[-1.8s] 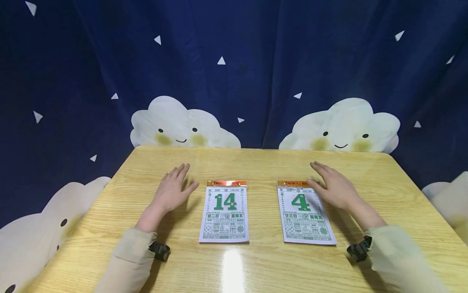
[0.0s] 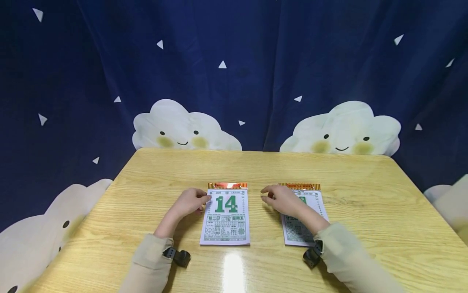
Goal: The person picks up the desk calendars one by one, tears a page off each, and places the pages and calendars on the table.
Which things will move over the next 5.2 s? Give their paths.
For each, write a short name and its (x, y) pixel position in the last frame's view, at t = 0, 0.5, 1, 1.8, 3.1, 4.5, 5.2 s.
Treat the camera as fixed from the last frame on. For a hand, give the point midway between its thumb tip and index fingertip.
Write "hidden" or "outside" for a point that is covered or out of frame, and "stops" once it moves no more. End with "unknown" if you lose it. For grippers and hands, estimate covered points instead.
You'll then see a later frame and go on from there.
tear-off calendar (14/15): (226, 214) (226, 214) (227, 211) (231, 203) (242, 194) stops
green 14 calendar page: (226, 216) (226, 216) (227, 214) (231, 205) (242, 197) (241, 192) (242, 193)
left hand: (211, 197) (211, 196) (213, 192) (215, 187) (226, 182) stops
right hand: (263, 195) (251, 205) (251, 203) (255, 194) (265, 183) (244, 218) (250, 212)

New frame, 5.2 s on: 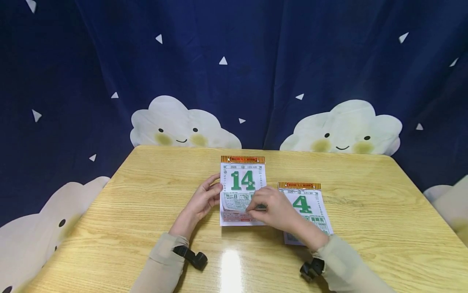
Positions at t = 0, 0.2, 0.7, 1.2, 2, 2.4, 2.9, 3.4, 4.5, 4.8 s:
green 14 calendar page: (243, 192) (244, 190) (245, 184) (253, 173) (261, 162) (261, 161) (262, 161) (262, 160) (265, 158) (265, 158)
right hand: (250, 212) (252, 208) (257, 192) (266, 170) (281, 154) (282, 154) (286, 151) (285, 151) (286, 147) (286, 145)

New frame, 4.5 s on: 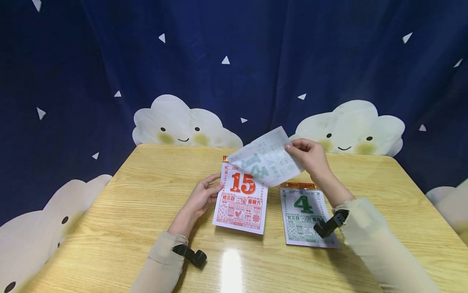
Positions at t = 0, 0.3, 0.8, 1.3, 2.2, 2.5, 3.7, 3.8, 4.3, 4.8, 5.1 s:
tear-off calendar (14/15): (242, 194) (242, 194) (237, 189) (236, 189) (229, 188) (219, 184) (207, 189) (206, 190) (206, 192) (207, 195) (208, 196)
green 14 calendar page: (267, 158) (267, 157) (272, 149) (277, 147) (288, 143) (291, 144) (269, 160) (267, 166) (256, 185) (251, 191) (251, 194)
left hand: (225, 179) (225, 179) (220, 177) (219, 177) (212, 177) (202, 175) (192, 177) (192, 177) (192, 181) (193, 184) (191, 187)
right hand: (288, 147) (288, 145) (298, 141) (304, 141) (315, 138) (317, 140) (284, 153) (279, 157) (263, 180) (254, 203) (252, 210)

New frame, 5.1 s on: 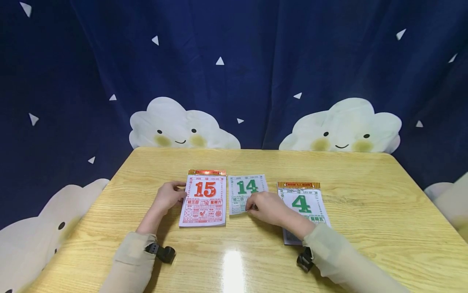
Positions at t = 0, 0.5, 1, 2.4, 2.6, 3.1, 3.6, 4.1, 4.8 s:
tear-off calendar (4/5): (304, 212) (304, 212) (304, 212) (304, 212) (304, 212) (305, 214) (304, 212) (305, 205) (296, 187)
green 4 calendar page: (305, 215) (305, 215) (305, 215) (305, 215) (305, 215) (305, 216) (305, 215) (306, 208) (296, 190)
left hand: (188, 189) (189, 190) (200, 182) (267, 199) (273, 200) (281, 202) (281, 199) (281, 193) (276, 182)
right hand: (249, 211) (247, 218) (262, 202) (313, 198) (318, 200) (323, 202) (322, 198) (322, 187) (316, 171)

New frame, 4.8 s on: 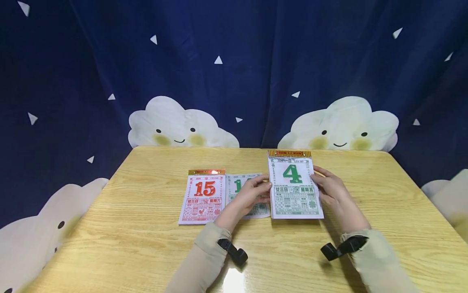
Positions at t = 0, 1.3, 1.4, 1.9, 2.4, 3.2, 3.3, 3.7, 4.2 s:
tear-off calendar (4/5): (294, 185) (263, 179) (261, 179) (259, 178) (258, 177) (259, 177) (259, 177) (257, 176) (256, 179)
green 4 calendar page: (295, 188) (263, 183) (261, 182) (259, 181) (258, 179) (259, 177) (259, 176) (257, 165) (272, 159)
left hand: (275, 180) (243, 177) (243, 177) (240, 176) stops
right hand: (314, 169) (281, 174) (274, 186) (262, 208) (262, 204) (269, 200) (271, 198) (275, 180) (292, 157)

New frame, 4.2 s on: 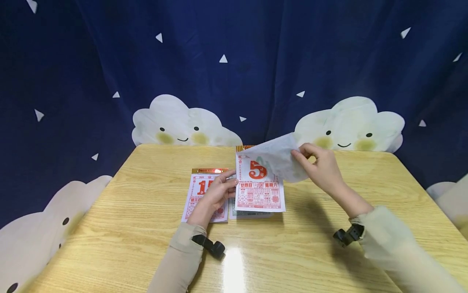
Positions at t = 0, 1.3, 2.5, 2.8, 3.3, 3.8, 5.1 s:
tear-off calendar (4/5): (260, 179) (265, 184) (268, 187) (261, 181) (260, 179) (259, 177) (275, 186)
green 4 calendar page: (276, 159) (290, 147) (296, 147) (308, 130) (318, 128) (331, 130) (326, 167)
left hand: (241, 175) (246, 177) (249, 178) (243, 176) (240, 175) (240, 175) (259, 180)
right hand: (297, 157) (308, 130) (312, 126) (331, 117) (346, 117) (360, 120) (345, 157)

